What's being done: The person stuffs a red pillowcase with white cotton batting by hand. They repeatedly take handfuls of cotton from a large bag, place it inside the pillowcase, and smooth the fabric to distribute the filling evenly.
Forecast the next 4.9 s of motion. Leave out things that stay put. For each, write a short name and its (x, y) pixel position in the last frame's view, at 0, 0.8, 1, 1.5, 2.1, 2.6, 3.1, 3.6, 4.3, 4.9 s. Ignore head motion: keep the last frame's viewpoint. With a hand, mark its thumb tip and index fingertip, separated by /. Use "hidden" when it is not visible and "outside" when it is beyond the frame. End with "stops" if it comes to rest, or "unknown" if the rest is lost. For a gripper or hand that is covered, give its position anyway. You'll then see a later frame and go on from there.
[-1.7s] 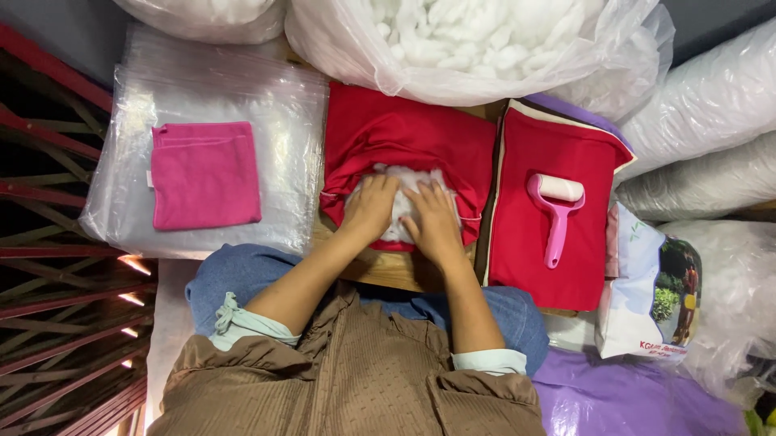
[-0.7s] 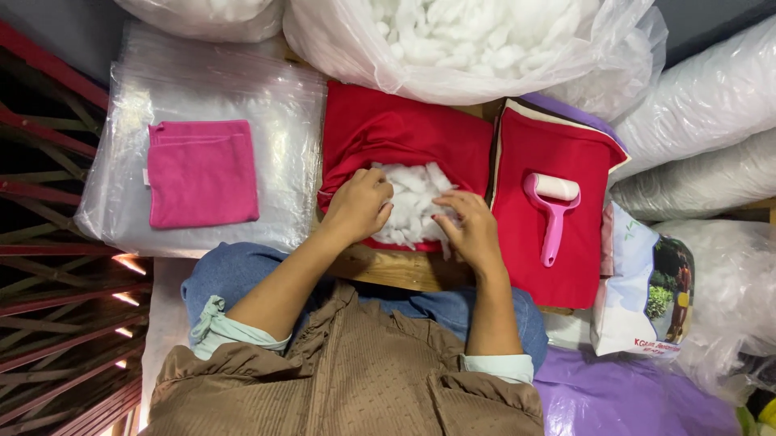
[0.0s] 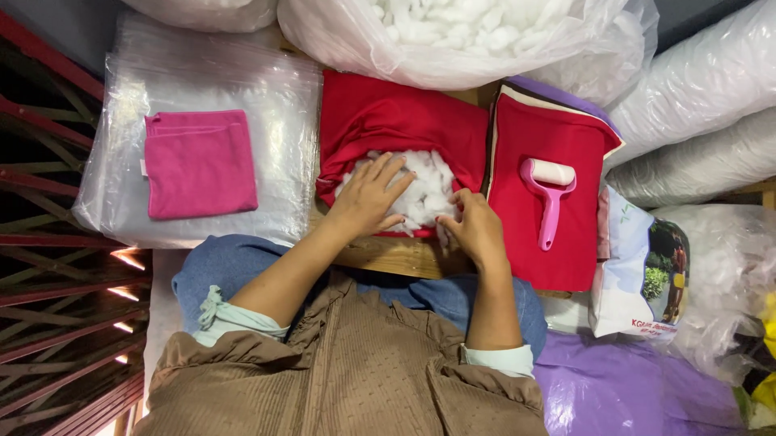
red pillowcase: (403, 140) (403, 140) (403, 140) (407, 139) (441, 167) (444, 167) (440, 186) (429, 155) (413, 164) (392, 173)
white cotton batting: (410, 190) (398, 189) (406, 190) (405, 181) (441, 173) (440, 173) (435, 191) hidden hidden hidden
left hand: (398, 219)/(411, 173) (396, 191)/(405, 176) (390, 220)/(402, 182) (340, 171)/(337, 171) (353, 154)/(342, 134) (353, 151)/(361, 137) (319, 164)/(320, 115) (301, 128)/(302, 91) (359, 221)/(352, 201) (383, 197)/(373, 169)
right hand: (440, 223)/(452, 204) (414, 214)/(411, 172) (423, 224)/(427, 170) (473, 184)/(478, 188) (535, 178)/(545, 165) (554, 176)/(565, 176) (572, 200)/(579, 185) (555, 158)/(565, 141) (491, 224)/(483, 200) (427, 192)/(439, 174)

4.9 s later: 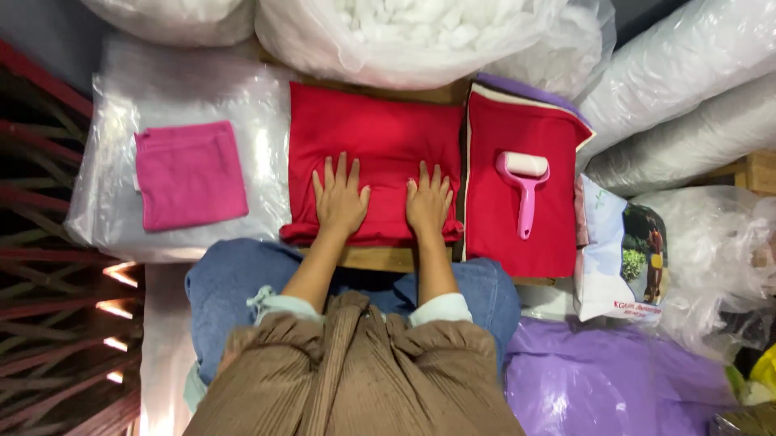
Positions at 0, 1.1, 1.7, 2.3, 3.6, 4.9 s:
red pillowcase: (375, 163) (373, 171) (365, 173) (360, 181) (355, 179) (362, 155)
left hand: (367, 188)/(356, 161) (368, 145)/(350, 118) (387, 148)/(385, 134) (404, 148)/(400, 124) (389, 151)/(378, 133) (367, 189)/(363, 171)
right hand: (410, 181)/(422, 163) (400, 148)/(421, 128) (409, 166)/(420, 146) (421, 143)/(439, 125) (409, 151)/(425, 134) (387, 194)/(393, 168)

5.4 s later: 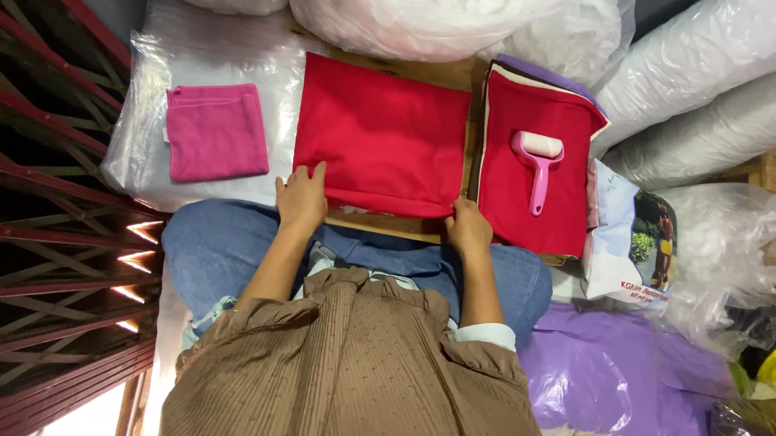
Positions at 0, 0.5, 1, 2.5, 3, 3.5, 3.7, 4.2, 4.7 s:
red pillowcase: (382, 137) (432, 164) (451, 113) (391, 144) (396, 139) (384, 137) (388, 139) (395, 145) (392, 136)
white cotton batting: hidden (433, 168) (447, 104) (399, 200) (408, 180) (393, 191) (393, 191) (393, 191) (395, 183)
left hand: (320, 197)/(321, 164) (307, 104)/(311, 102) (336, 36)/(328, 36) (337, 189)/(343, 169) (331, 140)/(333, 132) (365, 183)/(364, 157) (358, 168)/(362, 163) (345, 137)/(350, 139) (395, 192)/(402, 167)
right hand: (447, 216)/(453, 205) (560, 149)/(565, 139) (607, 105)/(621, 88) (473, 171)/(472, 171) (478, 161)/(473, 165) (458, 154)/(458, 158) (424, 188)/(429, 167) (449, 154)/(455, 146) (394, 217)/(396, 170)

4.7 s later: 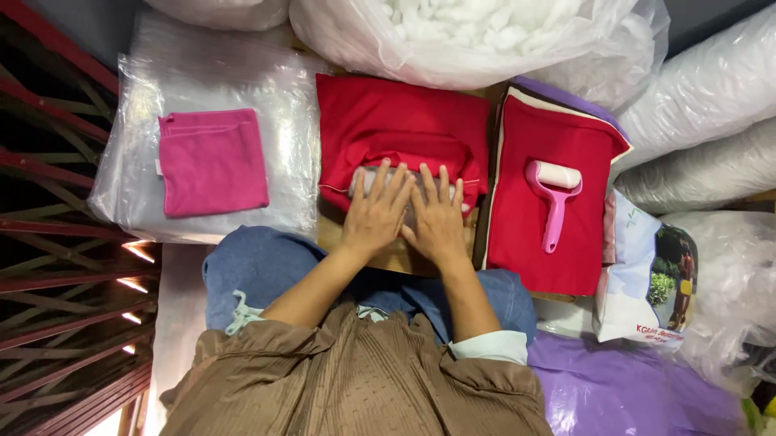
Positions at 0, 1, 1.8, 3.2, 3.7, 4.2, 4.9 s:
white cotton batting: (405, 194) (397, 199) (439, 198) (405, 200) (402, 203) (409, 205) (412, 201)
left hand: (406, 203)/(413, 176) (388, 180)/(388, 151) (499, 56)/outside (387, 206)/(395, 182) (412, 206)/(415, 167) (383, 188)/(390, 180) (398, 190)/(401, 182)
right hand: (403, 226)/(406, 177) (407, 178)/(424, 152) (512, 53)/(540, 3) (422, 202)/(416, 189) (423, 217)/(410, 206) (451, 190)/(461, 176) (441, 196)/(442, 169)

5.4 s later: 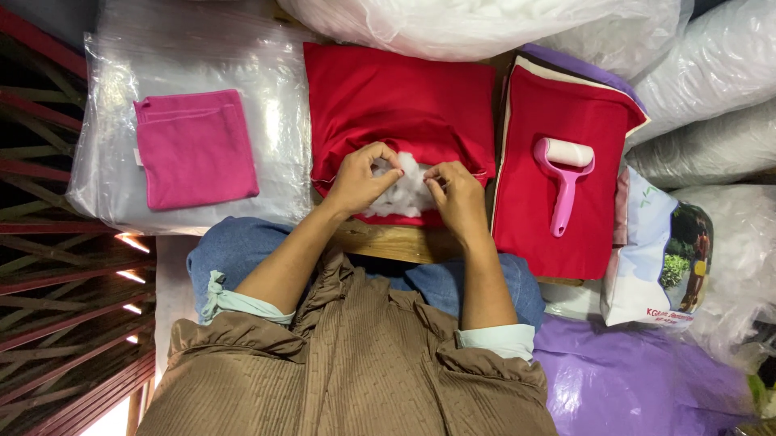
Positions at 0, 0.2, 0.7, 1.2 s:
left hand: (398, 178)/(395, 169) (384, 175)/(395, 153) (387, 183)/(388, 172) (368, 177)/(374, 171)
right hand: (428, 185)/(427, 181) (436, 188)/(435, 178) (411, 203)/(419, 164) (445, 175)/(456, 172)

